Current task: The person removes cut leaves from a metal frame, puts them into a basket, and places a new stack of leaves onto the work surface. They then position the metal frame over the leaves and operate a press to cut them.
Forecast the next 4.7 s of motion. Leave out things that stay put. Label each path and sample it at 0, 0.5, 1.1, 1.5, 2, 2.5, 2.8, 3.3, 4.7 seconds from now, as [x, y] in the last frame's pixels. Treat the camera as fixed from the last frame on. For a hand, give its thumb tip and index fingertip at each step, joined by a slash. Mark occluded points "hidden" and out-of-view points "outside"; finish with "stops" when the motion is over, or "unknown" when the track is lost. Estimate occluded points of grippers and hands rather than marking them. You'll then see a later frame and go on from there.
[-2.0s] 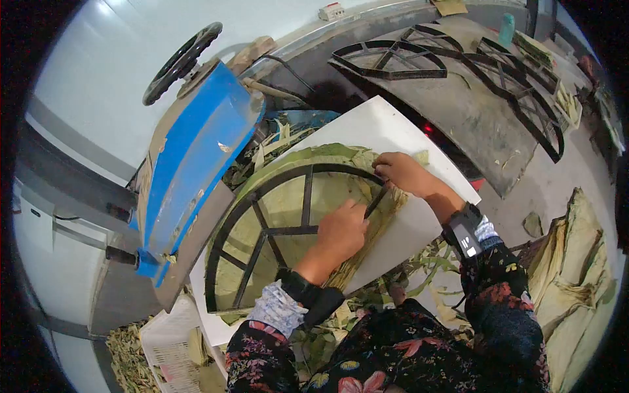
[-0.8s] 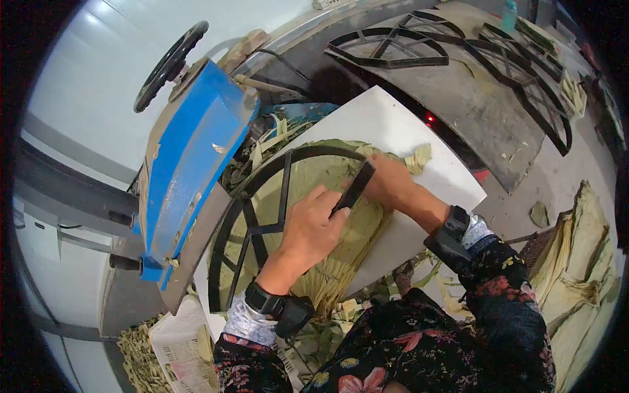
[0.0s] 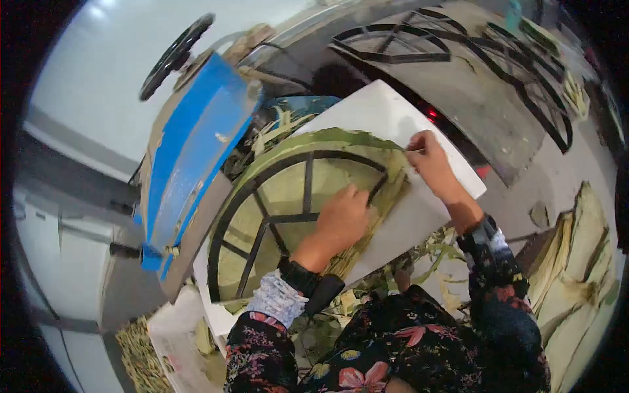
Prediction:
black fan-shaped metal cutting frame: [287, 216] [238, 257] [240, 264] [244, 262] [242, 258] [243, 258] [239, 261] [237, 266] [242, 260]
stack of pale green lotus leaves: [300, 206] [292, 224] [292, 224] [285, 234] [272, 245] [254, 272] [254, 267] [255, 263] [253, 270]
left hand: [366, 212]/[363, 196] [299, 328]/[299, 321] [288, 327]/[292, 319] [278, 305]/[293, 305] [282, 300]/[297, 300] [261, 306]/[275, 302] [236, 298]/[244, 291] [239, 298]/[242, 288] [256, 330]/[257, 322]
right hand: [409, 153]/[414, 142] [296, 301]/[286, 291] [289, 297]/[286, 296] [290, 293]/[288, 291] [278, 285]/[281, 283] [279, 284]/[282, 280] [270, 285]/[277, 279] [264, 299]/[269, 293] [287, 297]/[286, 291]

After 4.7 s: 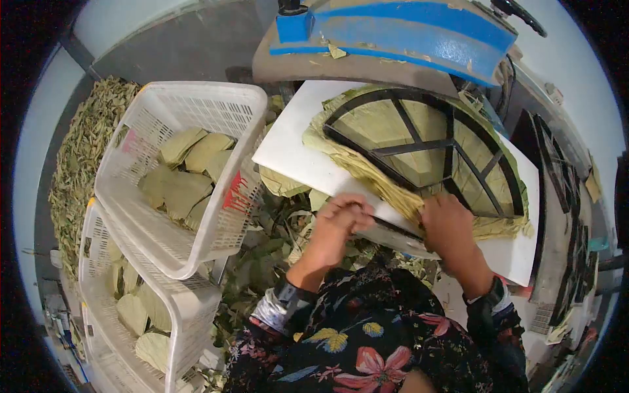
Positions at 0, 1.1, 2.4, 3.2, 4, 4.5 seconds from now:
black fan-shaped metal cutting frame: [437, 147] [443, 145] [442, 150] [469, 153] [470, 161] [466, 160]
left hand: [357, 209]/[363, 201] [412, 203]/[413, 213] [390, 234]/[394, 228] [494, 214]/[500, 202] [491, 215]/[502, 203] [491, 220]/[490, 209]
right hand: [423, 213]/[432, 208] [430, 196]/[434, 194] [425, 227]/[432, 212] [490, 250]/[501, 237] [493, 257]/[501, 245] [492, 254]/[498, 245]

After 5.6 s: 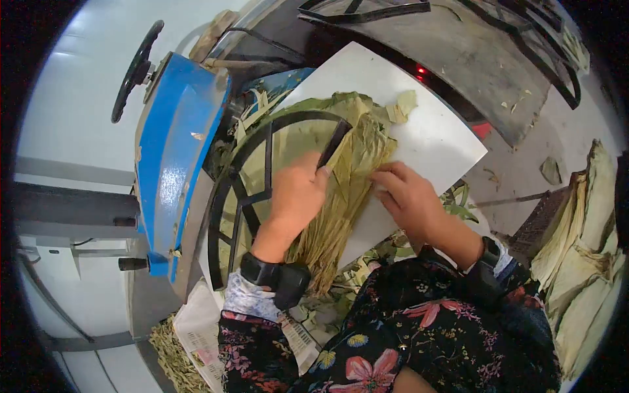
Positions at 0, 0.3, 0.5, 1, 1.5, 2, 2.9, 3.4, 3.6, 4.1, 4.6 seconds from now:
black fan-shaped metal cutting frame: [260, 192] [251, 191] [249, 192] [258, 195] [270, 198] [270, 198] [267, 199] [277, 203] [278, 207] [270, 211] [270, 211]
stack of pale green lotus leaves: [305, 182] [309, 186] [308, 185] [292, 186] [290, 189] [293, 190] [292, 185] [283, 194] [277, 216] [264, 231] [274, 227]
blue press swing arm with handles: [179, 159] [179, 159] [179, 159] [179, 159] [179, 159] [179, 159] [179, 159] [179, 159] [179, 159] [179, 159] [185, 178]
left hand: [326, 168]/[317, 166] [311, 164]/[302, 163] [306, 164]/[299, 162] [326, 168]/[318, 163] [357, 207]/[336, 164] [346, 205]/[340, 165] [344, 197]/[336, 159] [359, 210]/[358, 175] [351, 226]/[341, 189] [125, 276]/[119, 280] [117, 272]/[125, 263]
right hand: [379, 196]/[376, 176] [348, 172]/[346, 156] [341, 164]/[343, 147] [371, 149]/[376, 147] [398, 183]/[400, 178] [385, 211]/[372, 196] [385, 205]/[373, 192] [384, 214]/[384, 211] [386, 224]/[387, 216] [320, 306]/[305, 291] [328, 303]/[311, 291]

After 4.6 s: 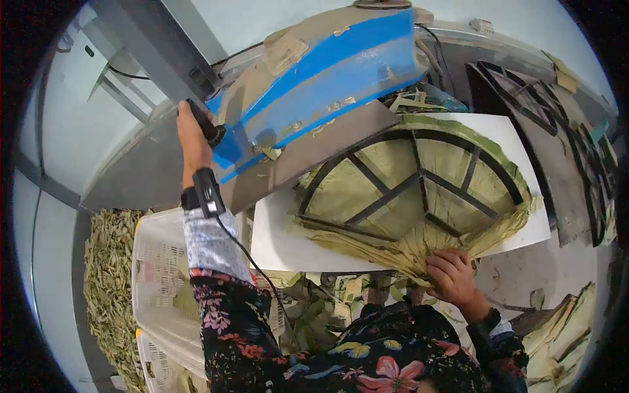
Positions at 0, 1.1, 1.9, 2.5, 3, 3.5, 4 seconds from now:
stack of pale green lotus leaves: [415, 196] [426, 190] stops
blue press swing arm with handles: [310, 93] [368, 124] [373, 129] [404, 136] [441, 131] [447, 132] [441, 126]
left hand: [183, 101]/[198, 104] [213, 128]/[221, 119] [236, 148]/[240, 139] [294, 145]/[317, 128] [471, 159]/[461, 135] [498, 178]/[497, 158] [492, 173]/[496, 160]
right hand: [429, 288]/[430, 269] [444, 157]/[429, 185] [440, 178]/[426, 199] [561, 153]/[529, 161] [577, 133]/[568, 140] [573, 133]/[565, 142] [577, 130]/[567, 138]

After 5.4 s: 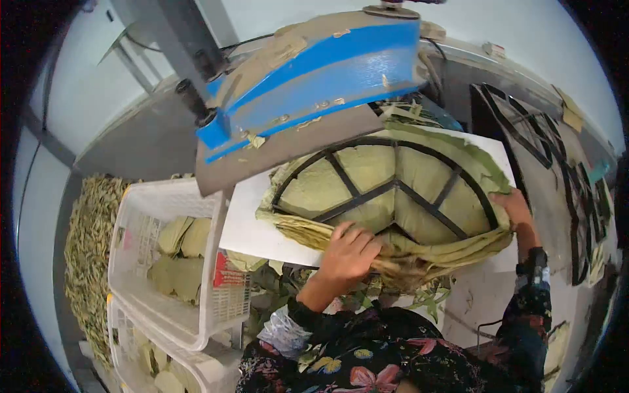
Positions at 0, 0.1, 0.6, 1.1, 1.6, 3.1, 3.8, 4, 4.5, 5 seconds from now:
black fan-shaped metal cutting frame: [391, 189] [391, 189] [391, 189] [394, 192] [387, 212] [532, 192] stops
stack of pale green lotus leaves: [391, 195] [391, 195] [391, 195] [391, 195] [391, 195] [338, 205] [333, 241] [332, 247] [150, 239] [176, 244]
bunch of leaf edge trimmings: [413, 260] [410, 246] [280, 320] hidden hidden hidden hidden hidden hidden hidden
left hand: [371, 253]/[379, 238] [364, 252]/[368, 236] [274, 366]/[271, 359] [354, 210]/[366, 186] [351, 234]/[369, 228] [320, 244]/[315, 237] [321, 280]/[315, 269] [305, 283]/[295, 270] [144, 264]/[138, 257] [164, 262]/[167, 262]
right hand: [493, 196]/[492, 190] [504, 183]/[499, 174] [374, 322]/[351, 315] [424, 205]/[425, 192] [416, 230]/[420, 222] [491, 187]/[493, 166] [340, 205]/[336, 184] [359, 218]/[354, 199] [370, 224]/[368, 203] [371, 221]/[368, 203]

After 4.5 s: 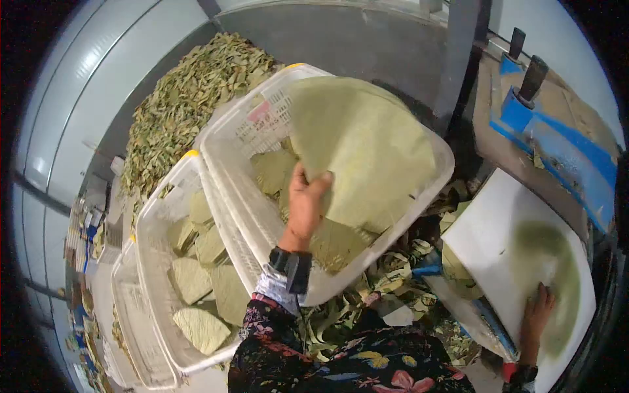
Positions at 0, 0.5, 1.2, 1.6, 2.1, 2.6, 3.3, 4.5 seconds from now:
stack of pale green lotus leaves: [362, 152] [339, 166] stops
left hand: [333, 177]/[326, 159] [314, 172]/[312, 172] outside outside outside outside unknown
right hand: [532, 301]/[542, 286] [535, 300]/[544, 287] outside outside unknown

